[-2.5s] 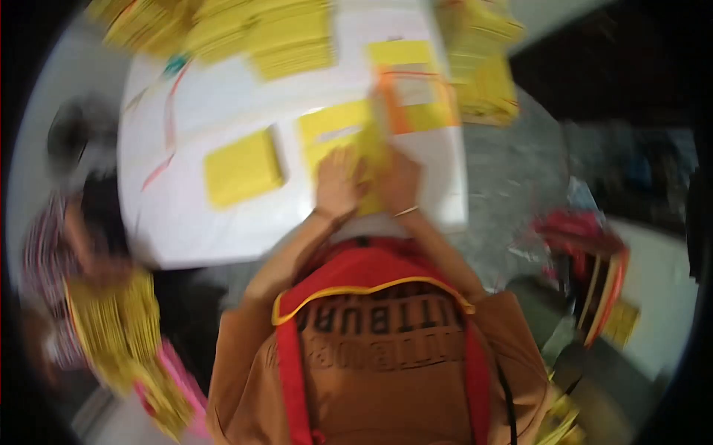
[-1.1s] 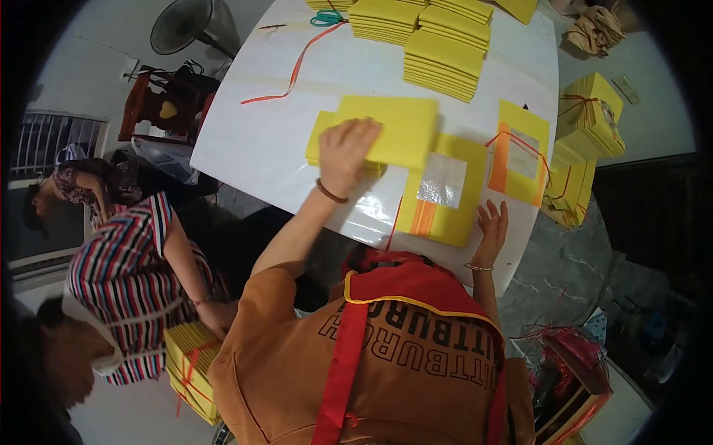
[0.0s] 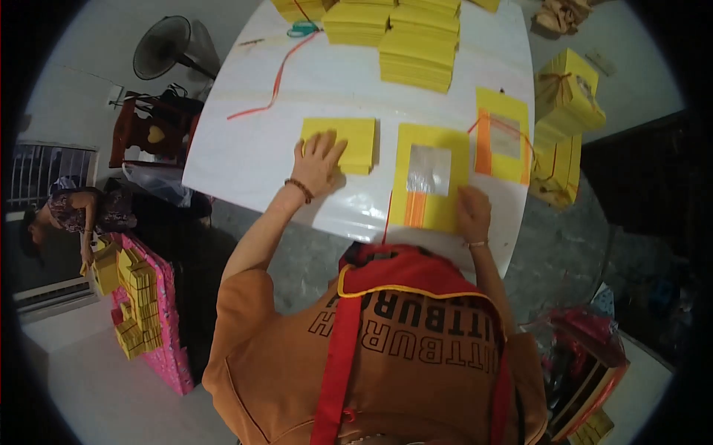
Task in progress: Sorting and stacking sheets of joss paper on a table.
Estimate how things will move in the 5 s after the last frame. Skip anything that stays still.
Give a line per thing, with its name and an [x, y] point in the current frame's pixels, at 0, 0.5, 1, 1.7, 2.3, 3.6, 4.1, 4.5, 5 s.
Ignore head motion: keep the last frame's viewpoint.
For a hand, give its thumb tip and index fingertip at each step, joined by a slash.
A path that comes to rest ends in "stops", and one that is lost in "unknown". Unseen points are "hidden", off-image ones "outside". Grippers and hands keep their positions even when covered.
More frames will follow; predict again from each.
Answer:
yellow joss paper sheets with silver foil: [429, 178] [427, 180] [428, 180] [429, 180] [432, 176] [427, 188] [424, 189] [426, 186] [427, 160]
left hand: [332, 176]/[343, 142] [411, 230]/[420, 209] [412, 208]/[409, 207] [410, 203]/[409, 206] [392, 199]/[409, 188] [405, 193]/[398, 172] [433, 212]/[438, 188] [419, 209]/[429, 190] [403, 173]/[421, 151]
right hand: [459, 201]/[462, 191] [445, 211]/[446, 203] [466, 196]/[451, 198] [468, 197]/[455, 194] [458, 210]/[459, 201] [451, 197]/[467, 185] [445, 204]/[462, 186] unknown

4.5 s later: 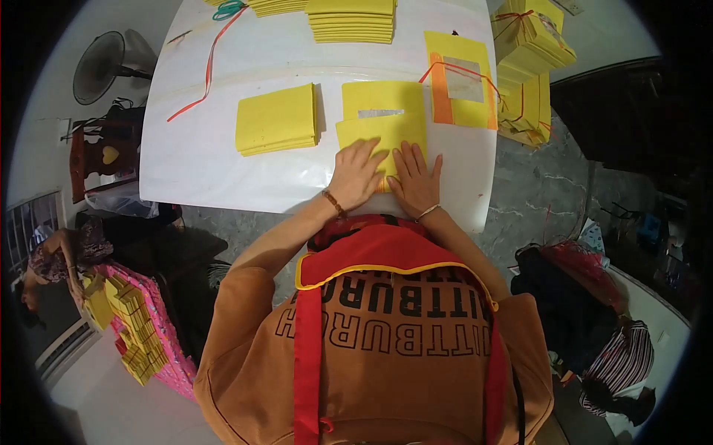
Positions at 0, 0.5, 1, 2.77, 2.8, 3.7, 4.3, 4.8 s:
yellow joss paper sheets with silver foil: [381, 145] [371, 119] [283, 118] [276, 116] stops
yellow joss paper sheets with silver foil: hidden [386, 172] [386, 172] [386, 138] [384, 137] [384, 139] [385, 139] [386, 133]
left hand: [377, 170]/[385, 148] [350, 136]/[364, 109] [272, 146]/[285, 120] [361, 164]/[361, 166] [361, 164]/[360, 166] [371, 179]/[374, 169] [380, 191]/[385, 174] [353, 165]/[362, 140]

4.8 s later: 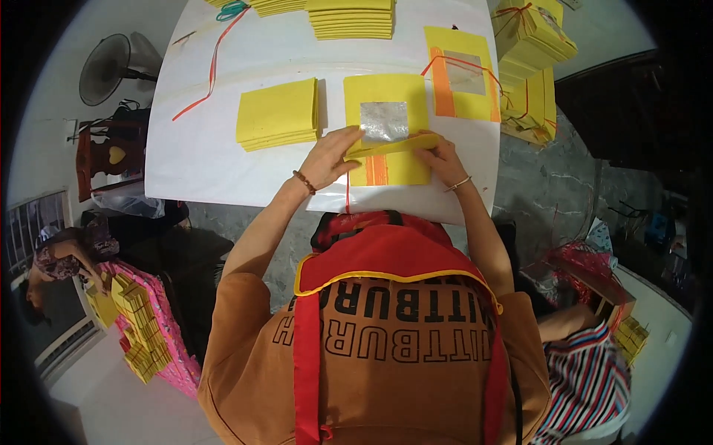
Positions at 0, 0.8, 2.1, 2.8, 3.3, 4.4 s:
yellow joss paper sheets with silver foil: [387, 125] [397, 147] [391, 141] [389, 143] [391, 142] [401, 122]
left hand: [355, 159]/[363, 134] [361, 153]/[356, 154] [357, 143]/[349, 144] [406, 163]/[408, 135] [385, 138]/[387, 118] [384, 144]/[396, 120]
right hand: [418, 151]/[414, 137] [415, 165]/[424, 148] [412, 150]/[425, 129] [410, 151]/[420, 132] [383, 165]/[390, 132] [477, 138]/[465, 126]

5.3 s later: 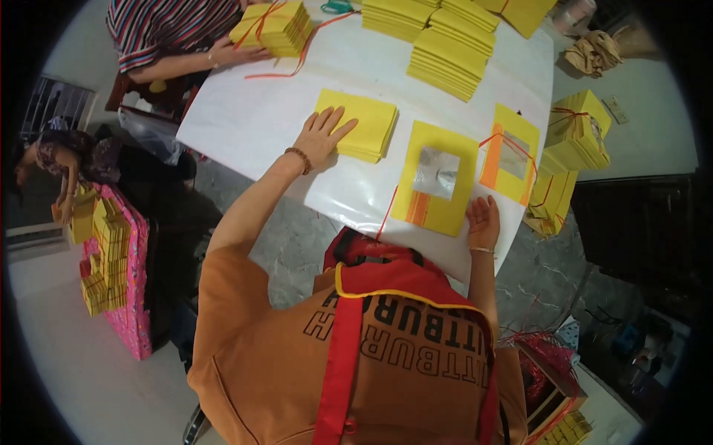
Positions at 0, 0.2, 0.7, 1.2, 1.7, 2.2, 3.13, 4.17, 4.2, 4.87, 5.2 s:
yellow joss paper sheets with silver foil: [435, 178] [435, 178] [435, 178] [435, 176] [436, 177] [435, 178] [435, 177] [438, 179] [440, 181] [432, 199] [428, 206]
left hand: [332, 146]/[355, 120] [330, 148]/[358, 118] [408, 179]/[402, 155] [400, 221]/[411, 201] [408, 200]/[407, 196] [407, 195]/[403, 196] [399, 215]/[423, 210] [395, 187]/[417, 180] [395, 187]/[417, 183] [405, 196]/[405, 191] [392, 216]/[402, 211]
right hand: [495, 206]/[489, 197] [487, 208]/[484, 201] [457, 210]/[461, 197] [441, 221]/[443, 208] [466, 206]/[450, 204] [464, 207]/[454, 200] [447, 217]/[448, 204] [456, 220]/[460, 205] [458, 222]/[464, 206] [441, 226]/[444, 217] [434, 246]/[430, 230]

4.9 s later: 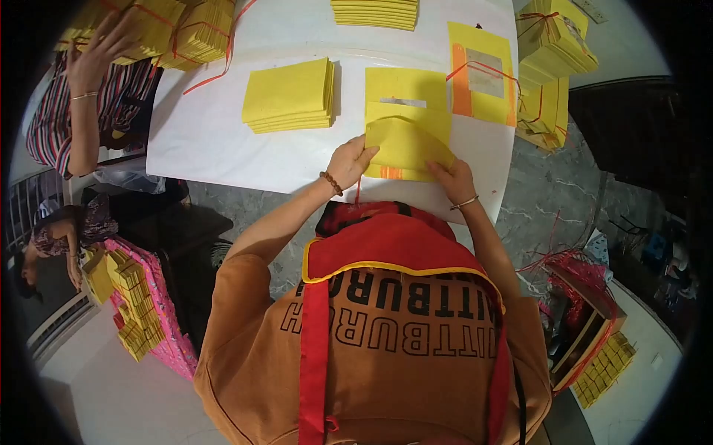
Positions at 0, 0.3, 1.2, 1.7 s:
left hand: [376, 150]/[376, 144] [368, 175]/[378, 166] [384, 140]/[376, 127] [393, 141]/[390, 113]
right hand: [427, 170]/[429, 159] [425, 194]/[416, 177] [430, 145]/[445, 123] [428, 146]/[441, 126]

